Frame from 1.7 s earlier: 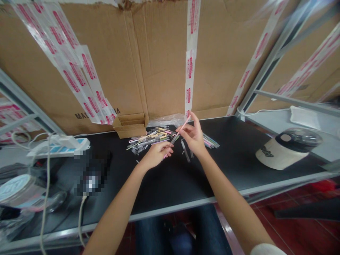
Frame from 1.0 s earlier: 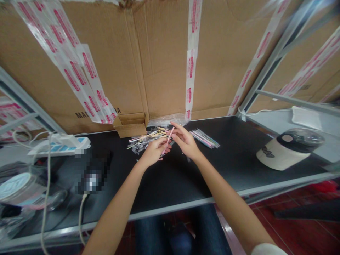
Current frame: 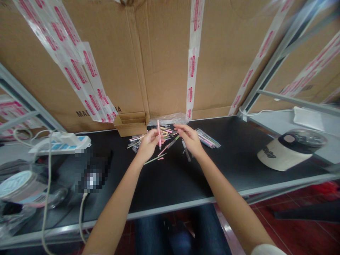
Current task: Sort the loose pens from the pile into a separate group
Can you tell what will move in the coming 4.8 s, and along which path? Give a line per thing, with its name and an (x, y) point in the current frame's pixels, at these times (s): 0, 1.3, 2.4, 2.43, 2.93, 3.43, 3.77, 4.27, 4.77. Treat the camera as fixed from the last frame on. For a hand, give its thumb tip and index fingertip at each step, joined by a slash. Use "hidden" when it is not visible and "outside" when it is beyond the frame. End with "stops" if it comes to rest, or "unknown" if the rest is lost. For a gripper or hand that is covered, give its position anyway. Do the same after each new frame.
pink pen: (159, 134) (149, 131) (142, 130) (142, 130) (133, 126) (130, 127) (135, 126) (156, 136) (160, 138)
left hand: (164, 135)/(163, 134) (152, 133)/(145, 117) (145, 131)/(137, 115) (145, 131)/(137, 115) (137, 129)/(128, 115) (136, 128)/(127, 115) (140, 125)/(131, 112) (163, 137)/(162, 136) (166, 140)/(165, 138)
right hand: (178, 129)/(174, 126) (176, 133)/(174, 134) (158, 145)/(154, 146) (156, 148)/(152, 149) (140, 160)/(135, 160) (138, 161)/(135, 162) (144, 155)/(141, 158) (165, 140)/(161, 140) (167, 137)/(166, 135)

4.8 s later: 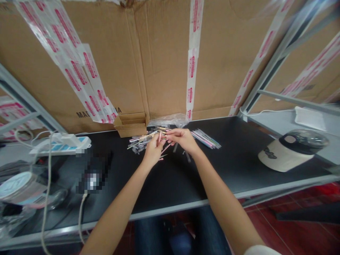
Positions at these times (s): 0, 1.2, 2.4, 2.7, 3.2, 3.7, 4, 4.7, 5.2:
pink pen: (159, 139) (148, 134) (140, 130) (141, 131) (147, 134) (149, 136) (149, 137) (152, 135) (151, 134)
left hand: (165, 140)/(165, 139) (155, 131)/(153, 128) (146, 128)/(145, 126) (150, 130)/(146, 127) (154, 133)/(151, 131) (156, 134)/(153, 132) (157, 135)/(153, 133) (159, 137)/(158, 135) (157, 134)/(157, 130)
right hand: (167, 138)/(165, 135) (165, 141)/(161, 140) (144, 154)/(143, 151) (154, 145)/(149, 144) (162, 135)/(166, 134) (159, 139)/(162, 137) (159, 139)/(161, 138) (160, 139)/(161, 136) (163, 136)/(164, 133)

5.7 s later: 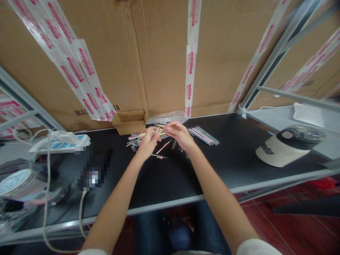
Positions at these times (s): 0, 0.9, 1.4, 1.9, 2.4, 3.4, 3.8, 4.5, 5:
pink pen: (155, 135) (160, 142) (161, 145) (161, 145) (162, 145) (162, 137) (164, 132) (166, 138) (168, 145)
left hand: (160, 133)/(158, 130) (167, 137)/(166, 138) (167, 140)/(164, 140) (168, 141)/(167, 135) (170, 141)/(168, 139) (166, 138)/(163, 135) (163, 137)/(163, 134) (169, 137)/(165, 137) (172, 136)/(170, 139)

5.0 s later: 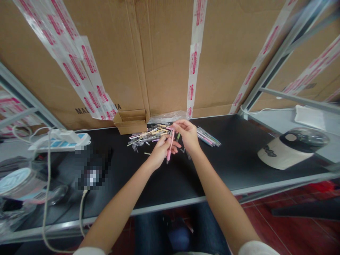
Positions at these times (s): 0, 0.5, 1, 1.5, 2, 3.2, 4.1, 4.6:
pink pen: (171, 145) (172, 147) (172, 147) (169, 144) (167, 136) stops
left hand: (174, 137)/(173, 139) (176, 139)/(176, 141) (177, 139)/(175, 140) (174, 137)/(171, 135) (166, 140)/(170, 132) (166, 140)/(169, 134) (163, 140)/(167, 136) (163, 139)/(163, 140)
right hand: (172, 125)/(174, 125) (172, 125)/(173, 126) (172, 125)/(173, 127) (171, 128)/(173, 130) (172, 133)/(172, 131) (170, 132)/(175, 142) (169, 135)/(170, 135) (172, 130)/(176, 142)

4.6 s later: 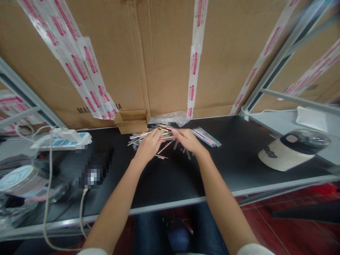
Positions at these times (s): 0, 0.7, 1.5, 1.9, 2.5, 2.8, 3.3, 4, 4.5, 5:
pink pen: (167, 137) (169, 133) (167, 134) (169, 136) (169, 137) (170, 138) (169, 135) (169, 133) (169, 132) (180, 134)
left hand: (163, 139)/(163, 140) (163, 135)/(168, 132) (161, 138)/(168, 135) (164, 139)/(168, 136) (165, 140)/(168, 137) (166, 140)/(168, 137) (164, 138)/(166, 136) (162, 137)/(165, 134) (164, 137)/(166, 134) (165, 136)/(167, 131)
right hand: (172, 130)/(176, 142) (172, 134)/(171, 126) (173, 130)/(174, 133) (173, 130)/(179, 140) (172, 131)/(177, 138) (170, 131)/(179, 143) (173, 128)/(178, 139) (171, 126)/(178, 138) (172, 125)/(177, 136) (199, 114)/(189, 126)

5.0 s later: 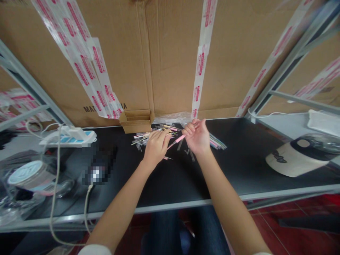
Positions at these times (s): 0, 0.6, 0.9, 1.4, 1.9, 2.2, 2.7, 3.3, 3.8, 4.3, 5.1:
pink pen: (185, 135) (192, 136) (193, 136) (193, 137) (193, 137) (193, 136) (197, 126) (214, 133) (211, 133) (215, 138) hidden
left hand: (170, 136)/(172, 131) (158, 129)/(161, 131) (150, 125)/(154, 129) (154, 127)/(156, 133) (155, 128)/(157, 133) (155, 128)/(158, 132) (155, 128)/(158, 133) (158, 130)/(159, 136) (157, 130)/(159, 136) (158, 132)/(159, 138) (162, 135)/(163, 137)
right hand: (205, 116)/(195, 128) (213, 121)/(208, 134) (212, 120)/(207, 134) (211, 121)/(206, 134) (209, 123)/(205, 134) (208, 120)/(205, 132) (193, 123)/(194, 114) (216, 136)/(212, 131) (213, 132)/(209, 129) (192, 139)/(185, 137) (198, 139)/(200, 137)

